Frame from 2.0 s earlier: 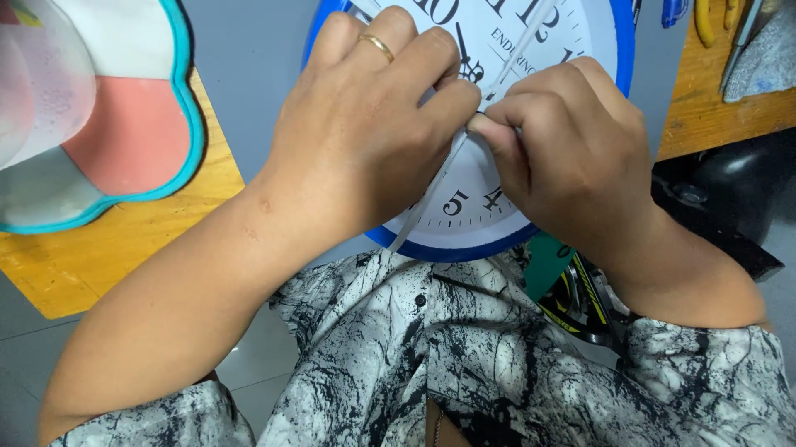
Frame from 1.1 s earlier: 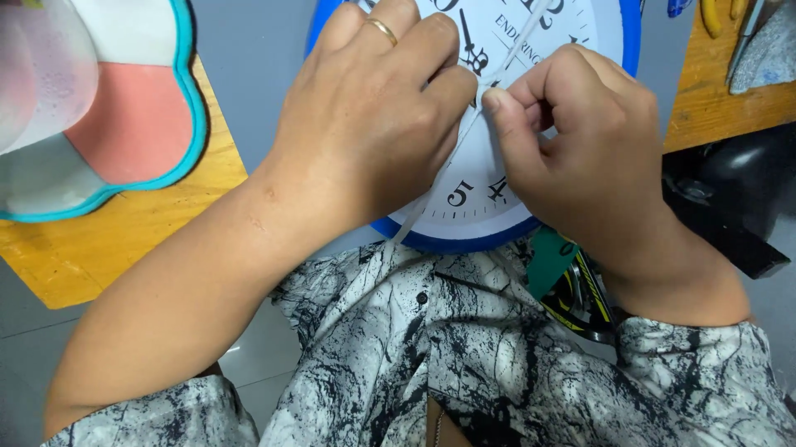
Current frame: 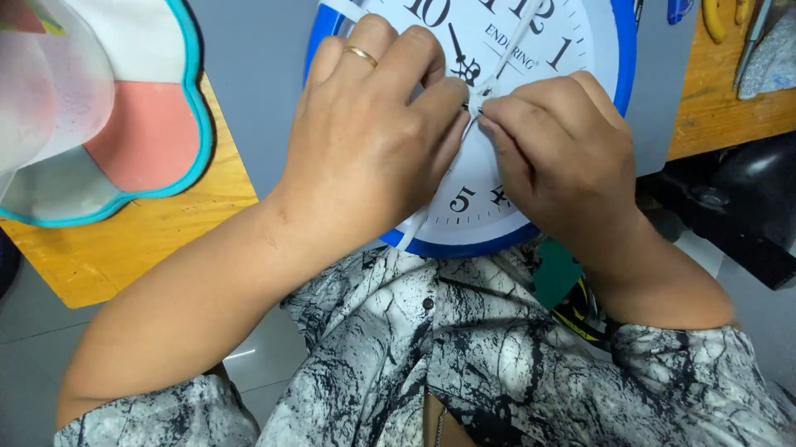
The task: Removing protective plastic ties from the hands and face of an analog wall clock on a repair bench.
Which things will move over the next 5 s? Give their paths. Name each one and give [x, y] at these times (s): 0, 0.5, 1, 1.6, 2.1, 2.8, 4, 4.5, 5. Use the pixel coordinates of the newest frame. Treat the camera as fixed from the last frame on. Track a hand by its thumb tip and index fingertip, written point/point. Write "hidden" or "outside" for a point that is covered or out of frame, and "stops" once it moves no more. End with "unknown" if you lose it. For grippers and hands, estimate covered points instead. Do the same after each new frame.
blue-rimmed wall clock: [470, 102] [499, 102] [483, 92] [486, 107] [472, 108] [439, 118] [435, 138] [449, 137] [443, 139]
white plastic tie: [475, 108] [500, 105] [478, 96] [472, 109] [454, 113] [427, 129] [439, 162] [447, 161] [432, 155]
left hand: [472, 92]/[430, 113] [404, 92]/[400, 109] [380, 81]/[362, 96] [394, 119]/[385, 113] [392, 144]/[399, 138] [388, 158]/[363, 163] [446, 158]/[443, 153] [408, 183]/[486, 111] [285, 189]/[270, 120]
right hand: [488, 119]/[487, 109] [585, 79]/[569, 49] [550, 87]/[525, 52] [492, 290]/[497, 255] [524, 205]/[529, 192] [521, 138]/[531, 132] [440, 215]/[440, 213] [461, 293]/[484, 215] [565, 236]/[581, 150]

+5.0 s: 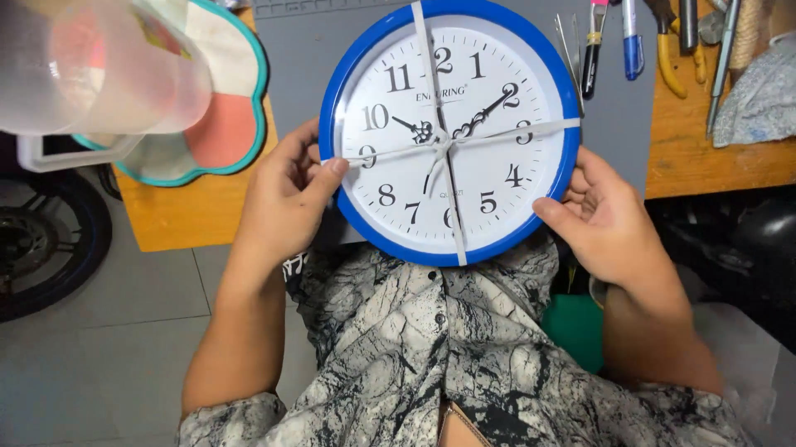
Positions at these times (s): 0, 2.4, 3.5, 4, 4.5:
left hand: [340, 162]/[331, 121] [389, 127]/[360, 148] [398, 135]/[372, 152] [404, 139]/[388, 148] [452, 95]/[438, 121]
right hand: [539, 205]/[546, 147] outside unknown

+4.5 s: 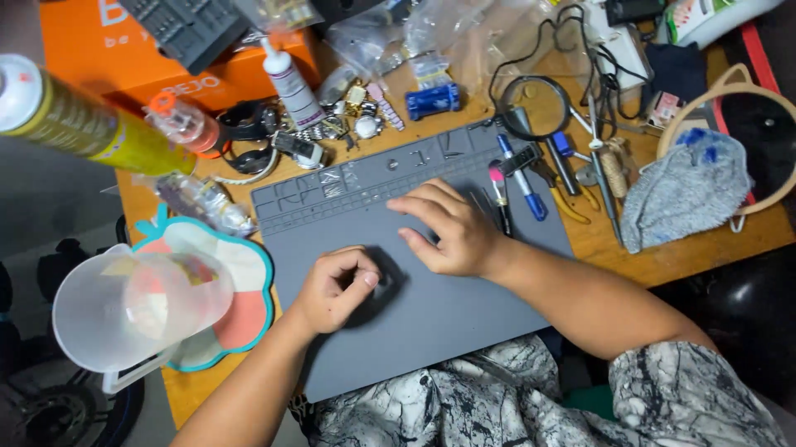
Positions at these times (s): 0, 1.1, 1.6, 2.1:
left hand: [378, 269]/[376, 284] [405, 263]/[399, 254] [397, 263]/[398, 256] [394, 267]/[391, 265]
right hand: [402, 222]/[388, 201] [375, 216]/[365, 190] [397, 207]/[389, 188] [373, 68]/[373, 64]

